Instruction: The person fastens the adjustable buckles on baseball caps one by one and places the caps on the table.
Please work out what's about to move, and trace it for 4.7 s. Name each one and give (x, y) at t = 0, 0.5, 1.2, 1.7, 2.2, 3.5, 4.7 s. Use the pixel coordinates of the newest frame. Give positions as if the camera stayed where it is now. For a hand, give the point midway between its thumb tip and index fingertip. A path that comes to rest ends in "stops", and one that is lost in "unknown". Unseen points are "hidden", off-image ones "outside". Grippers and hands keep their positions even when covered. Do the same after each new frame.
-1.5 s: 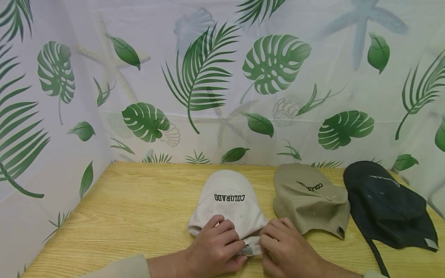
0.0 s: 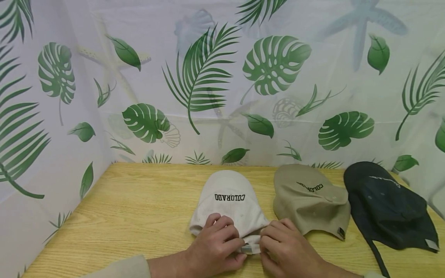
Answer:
right hand: (265, 242) (267, 240) (262, 242) (265, 240) (270, 238) (250, 237) (254, 234)

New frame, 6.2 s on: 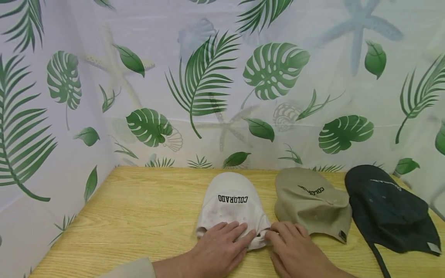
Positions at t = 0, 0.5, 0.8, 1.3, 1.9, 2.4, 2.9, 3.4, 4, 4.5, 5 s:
white Colorado baseball cap: (232, 209) (230, 208) (226, 207) (210, 205) (195, 202) (181, 200) (164, 198) (151, 195) (141, 192) stops
left hand: (256, 233) (251, 231) (247, 230) (232, 226) (218, 221) (204, 218) (188, 215) (173, 212) (165, 207) (176, 203) (189, 206)
right hand: (271, 236) (286, 236) (294, 234) (310, 234) (323, 229) (330, 228) (334, 227) (333, 228) (333, 233) (330, 235) (324, 236)

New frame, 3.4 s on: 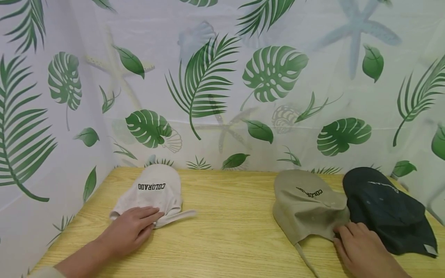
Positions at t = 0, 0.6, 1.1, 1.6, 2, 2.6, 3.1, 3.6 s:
white Colorado baseball cap: (150, 195) (140, 193) stops
khaki Colorado baseball cap: (310, 206) (309, 207) (308, 208) (305, 209) (298, 209) (289, 208) (279, 207) (268, 208)
left hand: (172, 213) (164, 207) (175, 204) (188, 207) (202, 210) (224, 217) (242, 222) (256, 233)
right hand: (331, 230) (331, 234) (328, 237) (322, 237) (312, 237) (301, 236) (290, 236) (279, 236)

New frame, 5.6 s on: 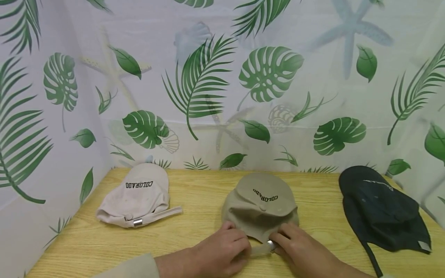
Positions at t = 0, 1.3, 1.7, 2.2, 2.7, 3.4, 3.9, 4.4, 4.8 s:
right hand: (273, 237) (271, 235) (270, 237) (269, 239) (269, 239) (266, 239) (262, 238) stops

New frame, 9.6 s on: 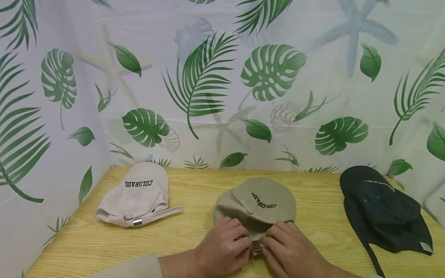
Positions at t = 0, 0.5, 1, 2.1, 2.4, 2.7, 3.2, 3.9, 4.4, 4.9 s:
right hand: (264, 239) (264, 241) (263, 242) (274, 242) (270, 239) (263, 239) (263, 241) (264, 243) (271, 244) (268, 244)

